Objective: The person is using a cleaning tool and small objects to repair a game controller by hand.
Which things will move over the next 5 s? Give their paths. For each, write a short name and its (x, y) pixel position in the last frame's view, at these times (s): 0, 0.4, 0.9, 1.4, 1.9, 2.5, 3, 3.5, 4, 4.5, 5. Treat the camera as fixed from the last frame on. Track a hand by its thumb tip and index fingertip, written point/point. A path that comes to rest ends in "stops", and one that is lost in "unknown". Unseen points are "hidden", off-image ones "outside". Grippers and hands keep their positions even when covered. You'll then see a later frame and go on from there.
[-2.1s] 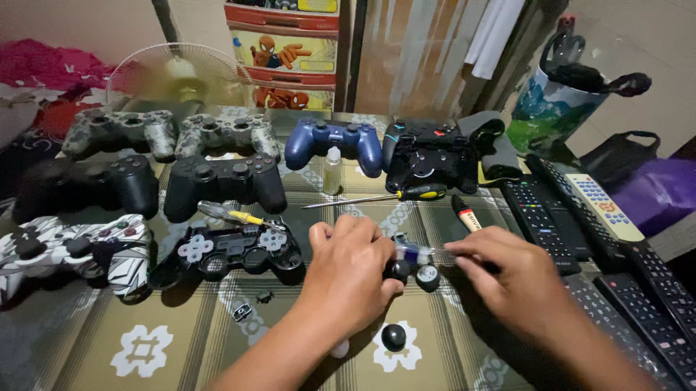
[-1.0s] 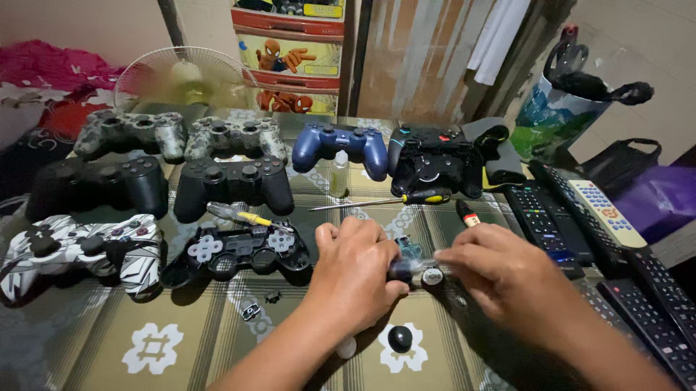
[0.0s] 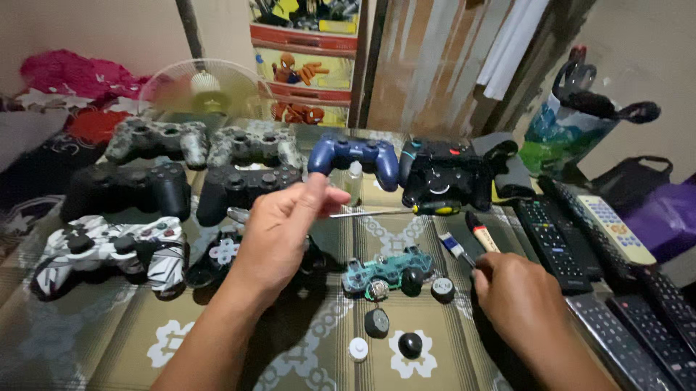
blue and clear toothbrush: (477, 269) (476, 274) (484, 285) (496, 292) (485, 303) stops
black thumbstick cap: (410, 345) (410, 345) (410, 345) (410, 345) (410, 345) (410, 345) (409, 350) (395, 287) (370, 293) (370, 292) (375, 290)
teal controller circuit board: (387, 272) (387, 272) (387, 272) (387, 272) (387, 272) (387, 272) (387, 272) (376, 280) (358, 284) stops
left hand: (319, 180)/(347, 200) (264, 172)/(348, 184) (217, 154)/(305, 153) (163, 154)/(259, 143) (172, 249)/(284, 231) (192, 230)/(152, 172) (339, 294)/(342, 230) (349, 314)/(355, 230) (359, 312)/(368, 243) (360, 306)/(376, 240) (359, 305)/(376, 239)
right hand: (477, 274)/(483, 268) (463, 235)/(469, 221) (482, 309)/(490, 285) (500, 314)/(510, 300) (465, 299)/(472, 276) (466, 298)/(467, 278) (419, 371)/(418, 340) (408, 302)/(398, 270) (383, 303)/(370, 276) stops

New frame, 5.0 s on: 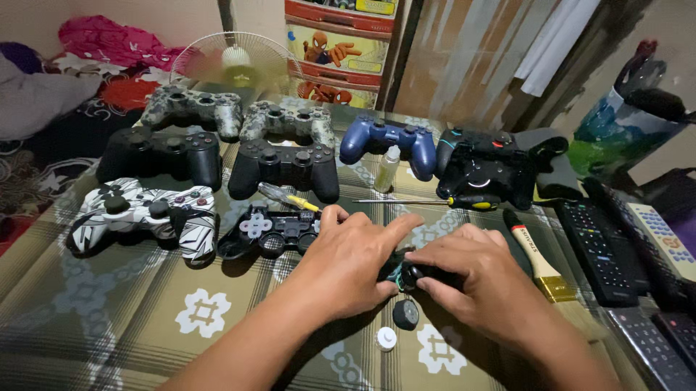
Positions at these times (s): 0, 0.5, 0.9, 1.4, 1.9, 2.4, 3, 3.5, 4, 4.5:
teal controller circuit board: (401, 266) (402, 264) (404, 264) (405, 258) (403, 257) (402, 257) (400, 257) (401, 260) (403, 258) (415, 257)
right hand: (422, 285)/(412, 260) (419, 288)/(410, 263) (424, 297)/(411, 253) (414, 288)/(418, 252) (417, 280)/(416, 252) (418, 282)/(414, 254) (416, 284)/(415, 257) (416, 287)/(414, 254) (421, 278)/(422, 261) (429, 297)/(425, 243)

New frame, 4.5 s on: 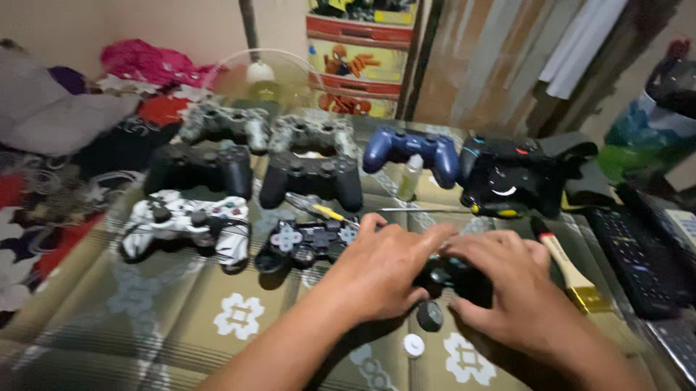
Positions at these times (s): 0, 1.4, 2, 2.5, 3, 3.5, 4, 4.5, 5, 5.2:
blue and clear toothbrush: (569, 323) (569, 323) (561, 274) (633, 286) (665, 336) (575, 390) (582, 359) (569, 340) (548, 364) (540, 377)
white controller with black line pattern: (187, 223) (187, 223) (185, 235) (182, 249) (417, 359) (496, 370) (503, 363) (485, 347) (495, 343) (498, 341)
small white round cap: (413, 345) (413, 345) (413, 345) (413, 345) (419, 348) (425, 351) (432, 354) (423, 331) (413, 304) (413, 304)
teal controller circuit board: (440, 266) (460, 253) stops
left hand: (426, 298)/(452, 227) (127, 243)/(101, 190) (154, 274)/(132, 213) (113, 228)/(143, 243) (364, 349)/(344, 299) (458, 356)/(419, 300) (419, 369)/(424, 326) (411, 328)/(414, 295) (483, 381)/(440, 308) (482, 379)/(443, 308)
right hand: (455, 306)/(451, 252) (574, 274)/(585, 265) (550, 281)/(555, 261) (592, 280)/(603, 257) (596, 330)/(590, 301) outside/(521, 325) outside/(539, 316) outside/(521, 300) (528, 378)/(532, 358) (535, 390)/(533, 372)

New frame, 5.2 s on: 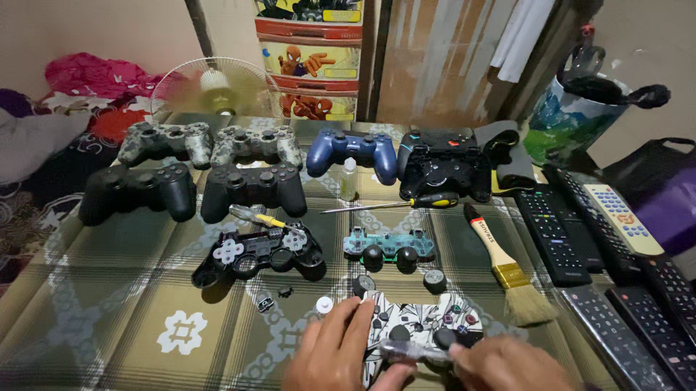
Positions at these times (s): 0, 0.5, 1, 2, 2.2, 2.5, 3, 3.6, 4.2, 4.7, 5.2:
blue and clear toothbrush: (462, 357) (480, 345) (462, 344) (479, 372) (480, 374) (476, 363) (492, 358) (468, 345) (460, 341) (461, 385) outside
left hand: (405, 368)/(367, 304) (408, 364)/(383, 325) (406, 364)/(382, 328) (399, 370)/(388, 332) (399, 369)/(387, 332) (402, 367)/(387, 329) (404, 370)/(389, 332) (408, 364)/(381, 319) (410, 366)/(375, 311) (406, 365)/(397, 336) (403, 364)/(396, 343)
right hand: (468, 369)/(465, 352) (475, 357)/(476, 340) (465, 362)/(467, 346) (474, 387)/(475, 378) (475, 390)/(475, 375) outside/(467, 371) (492, 364)/(497, 376) (470, 355)/(466, 334) (471, 359)/(467, 339) (467, 382)/(455, 390) outside/(432, 385)

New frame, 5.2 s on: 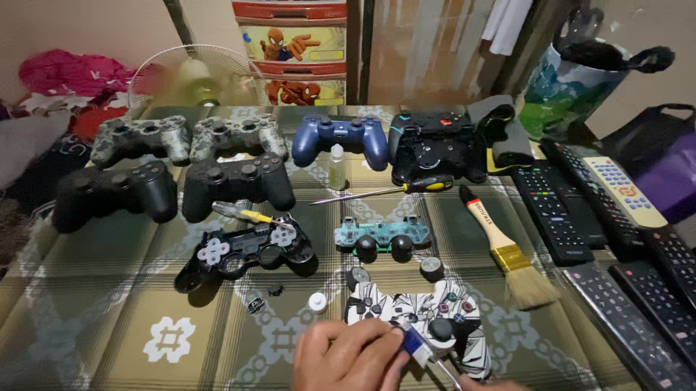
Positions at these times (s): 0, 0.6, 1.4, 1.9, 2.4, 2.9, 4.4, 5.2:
blue and clear toothbrush: (455, 380) (456, 346) (452, 371) (471, 369) (463, 313) (445, 298) (497, 342) (514, 348)
left hand: (400, 355)/(391, 335) (395, 358)/(361, 300) (396, 359)/(358, 292) (399, 359)/(359, 294) (403, 363)/(381, 321) (401, 359)/(372, 315) (448, 366)/(414, 281) (447, 359)/(424, 283)
right hand: (446, 385)/(432, 369) (495, 382)/(473, 338) (459, 374)/(483, 362) (478, 367)/(471, 332) (475, 327)/(450, 301) (455, 311)/(432, 294) (533, 363)/(507, 328) (519, 375)/(510, 350)

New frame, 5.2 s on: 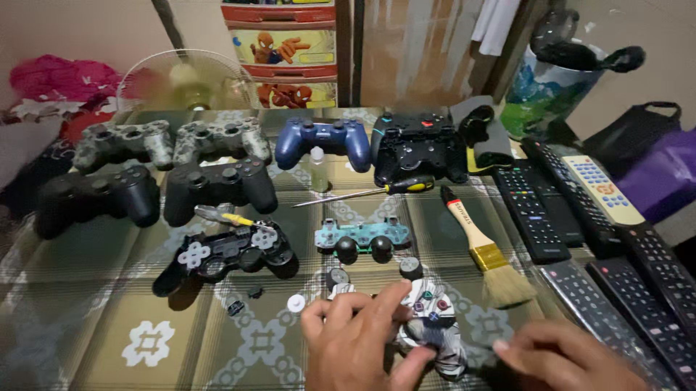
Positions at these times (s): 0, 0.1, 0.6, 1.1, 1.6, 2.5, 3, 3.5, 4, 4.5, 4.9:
blue and clear toothbrush: (495, 348) (472, 353) (470, 350) (488, 320) (496, 342) (476, 344) (488, 377) (485, 373) (469, 361) (504, 341) (486, 323)
right hand: (500, 374)/(490, 349) (494, 379)/(483, 358) (499, 366)/(498, 355) (506, 350)/(488, 318) (506, 362)/(492, 327) (488, 362)/(481, 329) (508, 389)/(514, 385) (491, 379)/(502, 371) outside/(479, 373) (516, 365)/(509, 333) (498, 338)/(481, 315)

